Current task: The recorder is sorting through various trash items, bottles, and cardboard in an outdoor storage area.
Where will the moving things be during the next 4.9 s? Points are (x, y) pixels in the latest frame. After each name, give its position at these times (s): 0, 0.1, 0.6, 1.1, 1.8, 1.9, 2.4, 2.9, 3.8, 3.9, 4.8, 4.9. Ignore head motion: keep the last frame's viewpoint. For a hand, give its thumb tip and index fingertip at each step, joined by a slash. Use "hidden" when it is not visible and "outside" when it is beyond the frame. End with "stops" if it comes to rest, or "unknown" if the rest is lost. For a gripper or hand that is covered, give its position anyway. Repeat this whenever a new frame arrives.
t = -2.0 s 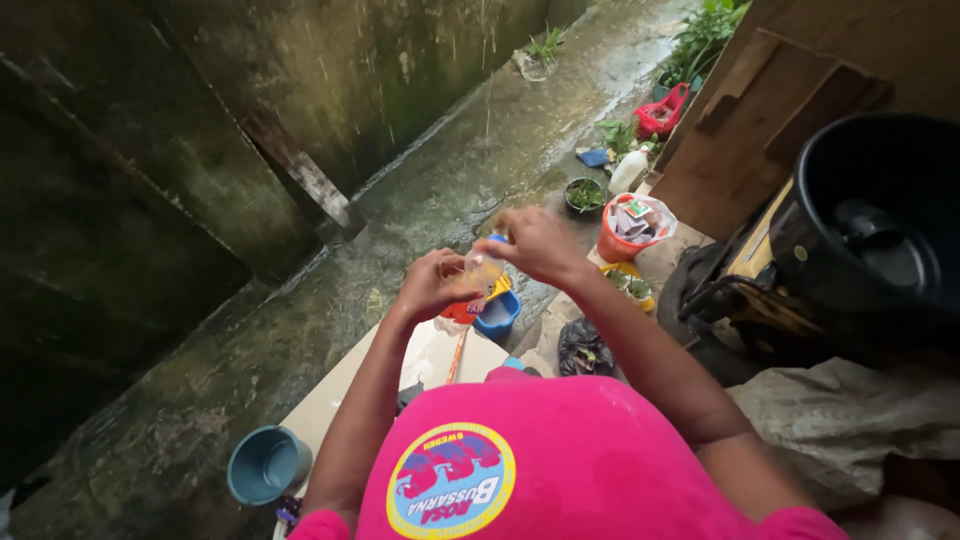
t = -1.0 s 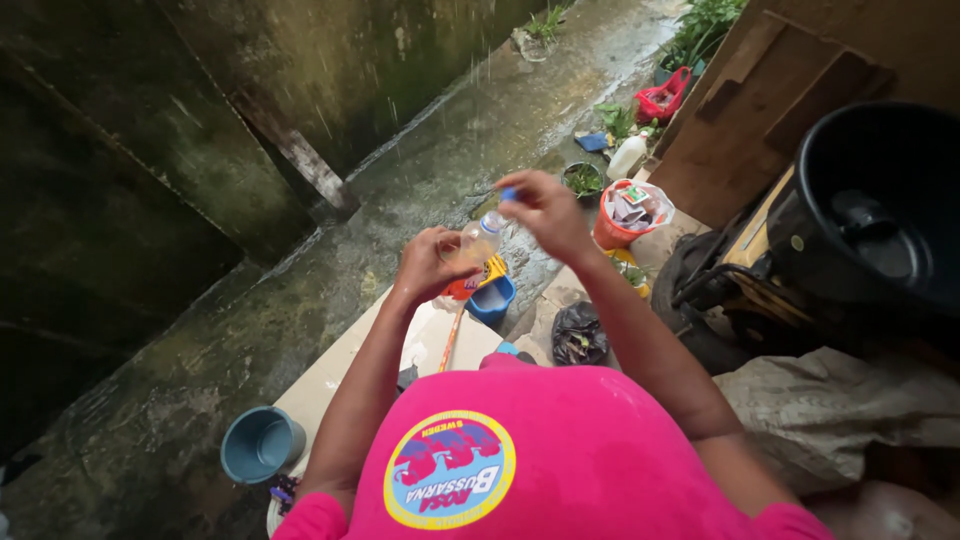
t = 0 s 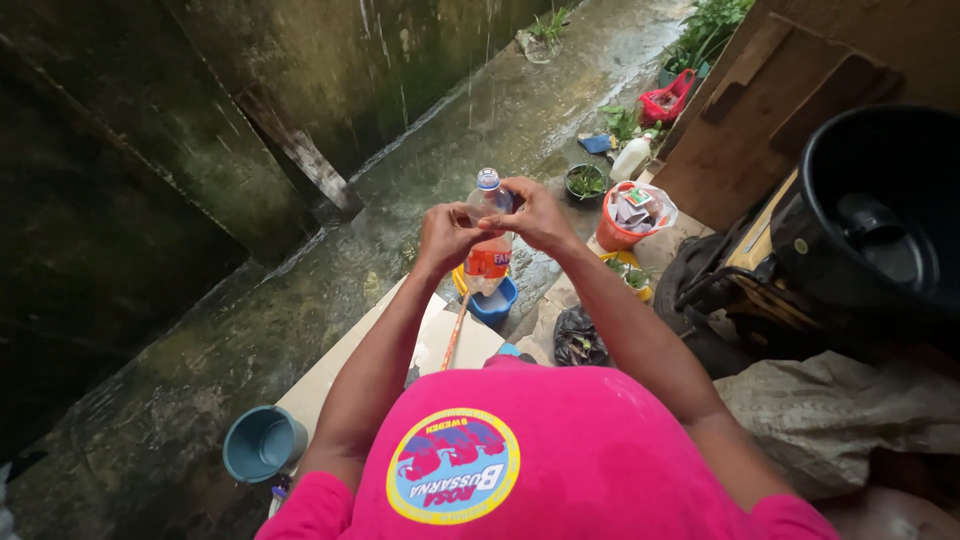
clear plastic Fanta bottle: (487, 240) (487, 241) (484, 239) (487, 242) (482, 238) (481, 233) (477, 234) (475, 220) (500, 204) stops
blue bottle cap: hidden hidden (504, 197) (506, 198) (505, 194) (506, 191) (504, 216) (507, 201) (535, 189) (534, 187) (533, 200) (532, 200)
left hand: (496, 228)/(490, 217) (496, 228)/(490, 217) (492, 225)/(491, 220) (492, 207)/(489, 185) (492, 197)/(487, 178) (487, 191)/(483, 176) (485, 196)/(475, 178) (487, 196)/(479, 183) (496, 213)/(493, 207) (494, 211)/(491, 207) (491, 194)/(494, 186) (494, 193)/(497, 186)
right hand: (482, 226)/(490, 191) (481, 223)/(489, 193) (479, 221)/(491, 198) (484, 218)/(487, 195) (485, 209)/(486, 193) (489, 211)/(486, 194) (481, 231)/(479, 226) (484, 210)/(487, 208) (503, 192)/(508, 193) (503, 191)/(507, 190) (502, 198)/(508, 205) (499, 200)/(504, 208)

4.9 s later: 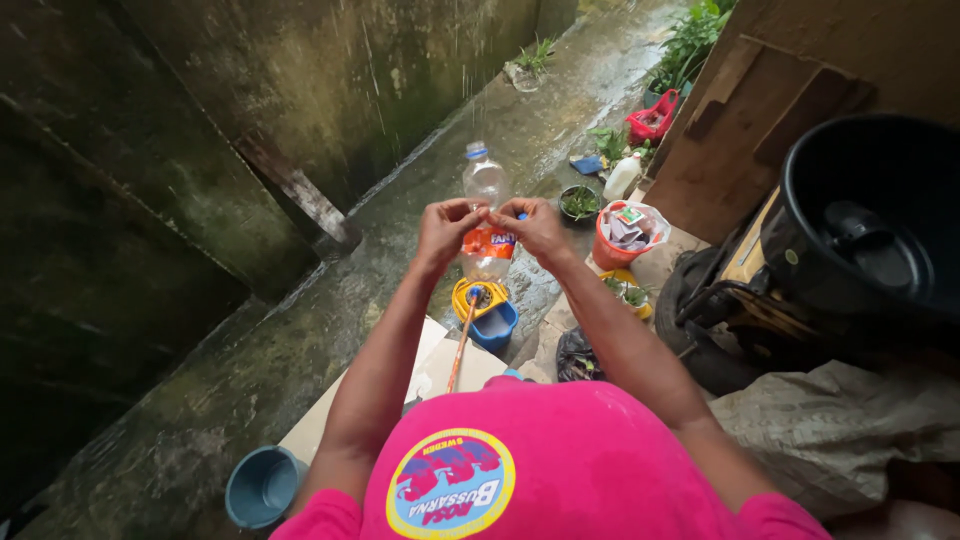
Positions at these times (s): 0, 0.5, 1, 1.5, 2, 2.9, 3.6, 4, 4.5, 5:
clear plastic Fanta bottle: (486, 216) (475, 203) (482, 198) (480, 203) (488, 210) (481, 227) (473, 249) (484, 252) (490, 248) (497, 251)
blue bottle cap: (522, 216) hidden hidden hidden hidden hidden (526, 247) (522, 207) (516, 211) (520, 236)
left hand: (485, 211)/(488, 204) (474, 198)/(472, 192) (484, 229)/(484, 223) (481, 231)/(483, 227) (489, 234)/(492, 227) (485, 218)/(478, 190) (481, 229)/(476, 211) (497, 245)/(485, 214) (504, 255)/(497, 222) (504, 269)/(503, 235)
right hand: (490, 217)/(495, 225) (492, 229)/(488, 232) (483, 247)/(483, 239) (485, 244)/(487, 244) (489, 250)/(492, 254) (486, 264)/(484, 270) (516, 261)/(508, 239) (512, 221)/(518, 180) (507, 224)/(514, 203) (508, 225)/(534, 228)

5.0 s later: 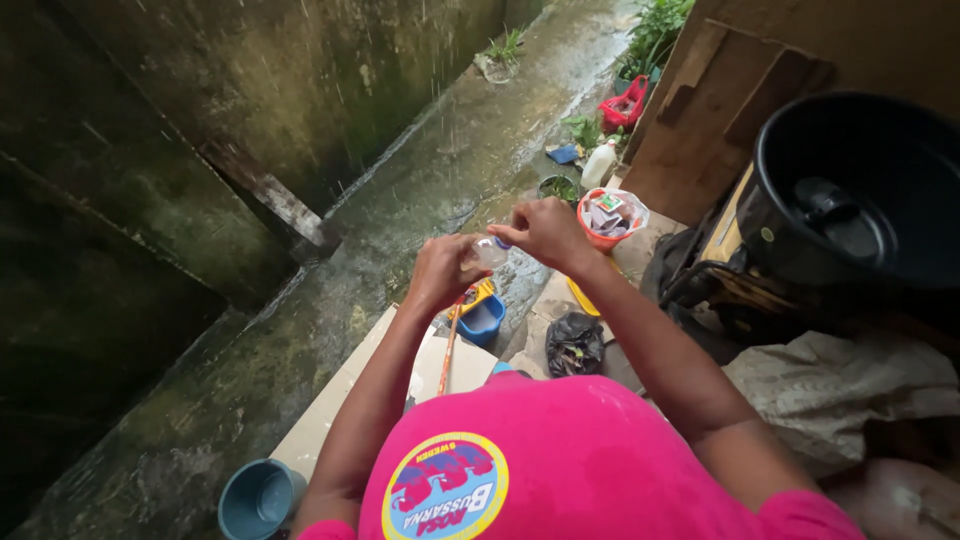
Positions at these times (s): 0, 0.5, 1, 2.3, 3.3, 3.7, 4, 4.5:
clear plastic Fanta bottle: (482, 258) (478, 259) (472, 259) (483, 263) (493, 287) (490, 297) (489, 285) (498, 286)
blue bottle cap: (504, 241) (506, 232) (496, 237) (506, 240) (514, 259) (511, 275) (511, 265) (520, 269)
left hand: (490, 276)/(486, 241) (488, 275)/(483, 240) (483, 277)/(476, 241) (493, 278)/(485, 243) (498, 297)/(495, 265) (498, 314)/(494, 281) (497, 298)/(491, 268) (503, 302)/(497, 273)
right hand: (491, 231)/(518, 232) (488, 240)/(506, 229) (488, 252)/(497, 229) (495, 246)/(510, 234) (507, 269)/(513, 250) (503, 282)/(515, 270) (503, 272)/(510, 259) (513, 277)/(523, 263)

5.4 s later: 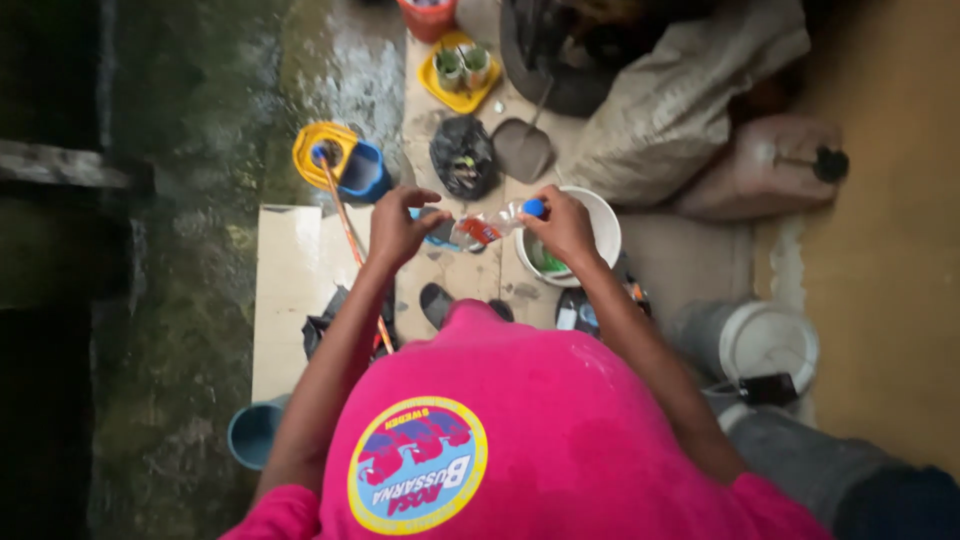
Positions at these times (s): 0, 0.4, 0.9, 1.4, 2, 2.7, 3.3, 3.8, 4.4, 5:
clear plastic Fanta bottle: (489, 226) (565, 241) (593, 255) (619, 284) (633, 287) (565, 242) (553, 228) (558, 220) (606, 297) (606, 297)
blue bottle cap: (533, 208) (603, 241) (624, 261) (657, 294) (655, 311) (594, 244) (580, 232) (583, 214) (588, 226) (588, 226)
left hand: (450, 218)/(435, 200) (490, 213)/(476, 218) (490, 225)/(472, 227) (507, 232)/(492, 215) (515, 231)/(505, 224) (529, 232)/(517, 229) (529, 239)/(532, 235) (536, 232)/(539, 229) (531, 236)/(527, 233) (568, 257)/(557, 252)
right hand: (520, 219)/(534, 204) (589, 243)/(606, 235) (611, 259)/(627, 257) (643, 291)/(662, 294) (645, 307)/(660, 310) (588, 243)/(590, 249) (578, 228)/(580, 233) (585, 213)/(582, 221) (582, 251)/(572, 257) (601, 273)/(589, 270)

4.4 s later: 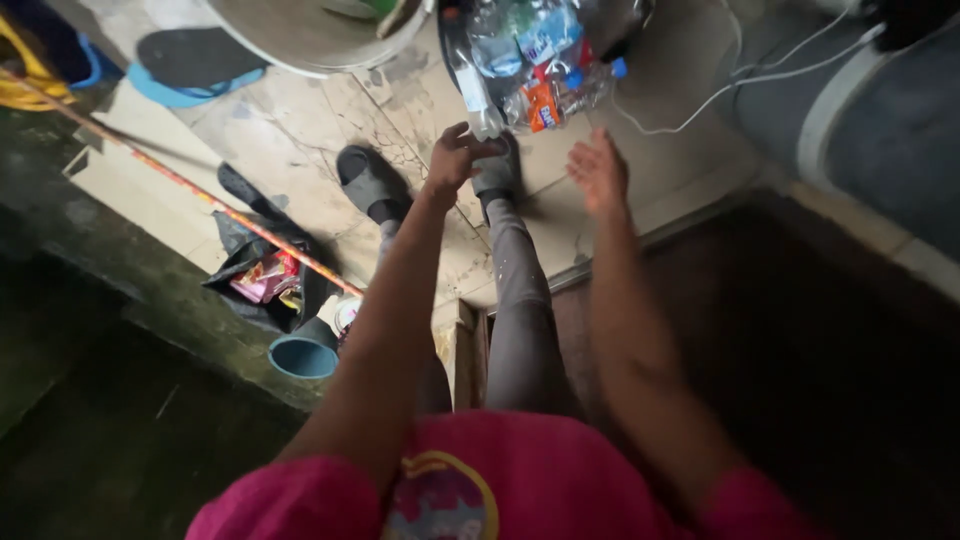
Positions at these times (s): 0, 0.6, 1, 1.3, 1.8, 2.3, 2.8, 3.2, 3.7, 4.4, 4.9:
left hand: (485, 156)/(484, 137) (439, 462)/(447, 371) outside outside outside outside outside unknown
right hand: (603, 139)/(591, 143) (553, 428)/(537, 387) outside outside outside outside unknown

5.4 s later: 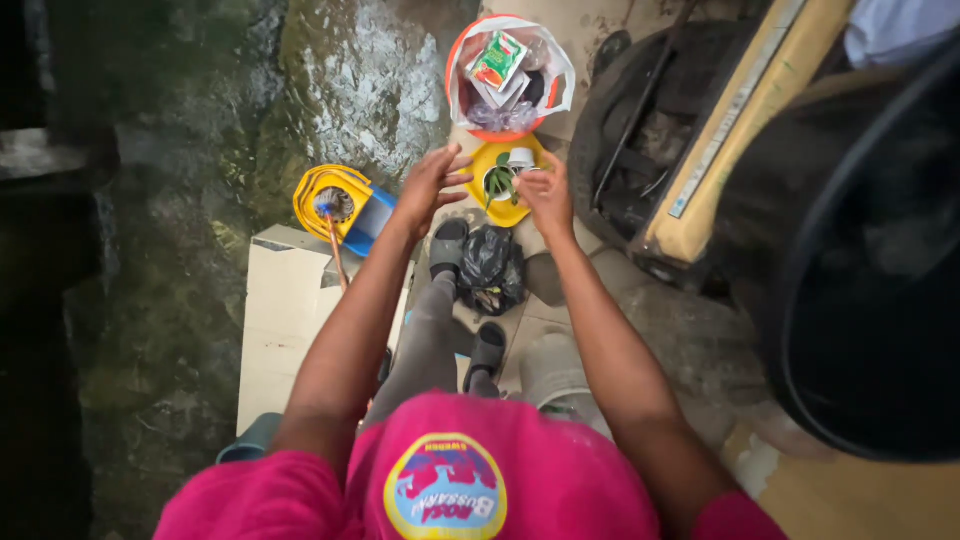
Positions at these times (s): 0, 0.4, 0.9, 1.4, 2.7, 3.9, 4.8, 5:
green and red sachet: (497, 60) (497, 60) (497, 94) (510, 117) (522, 109) (554, 118) stops
bundle of cardboard and white paper: (499, 84) (499, 84) (499, 84) (499, 84) (489, 92) (532, 198) outside outside
left hand: (453, 150)/(459, 151) (449, 121)/(461, 125) (452, 119)/(465, 122) (456, 133)/(469, 137) (499, 98)/(463, 100) (507, 243)/(514, 227) outside outside
right hand: (514, 184)/(544, 155) (495, 139)/(516, 95) (487, 135)/(503, 85) (516, 132)/(522, 127) (515, 140)/(529, 115) (511, 237)/(544, 196) outside outside

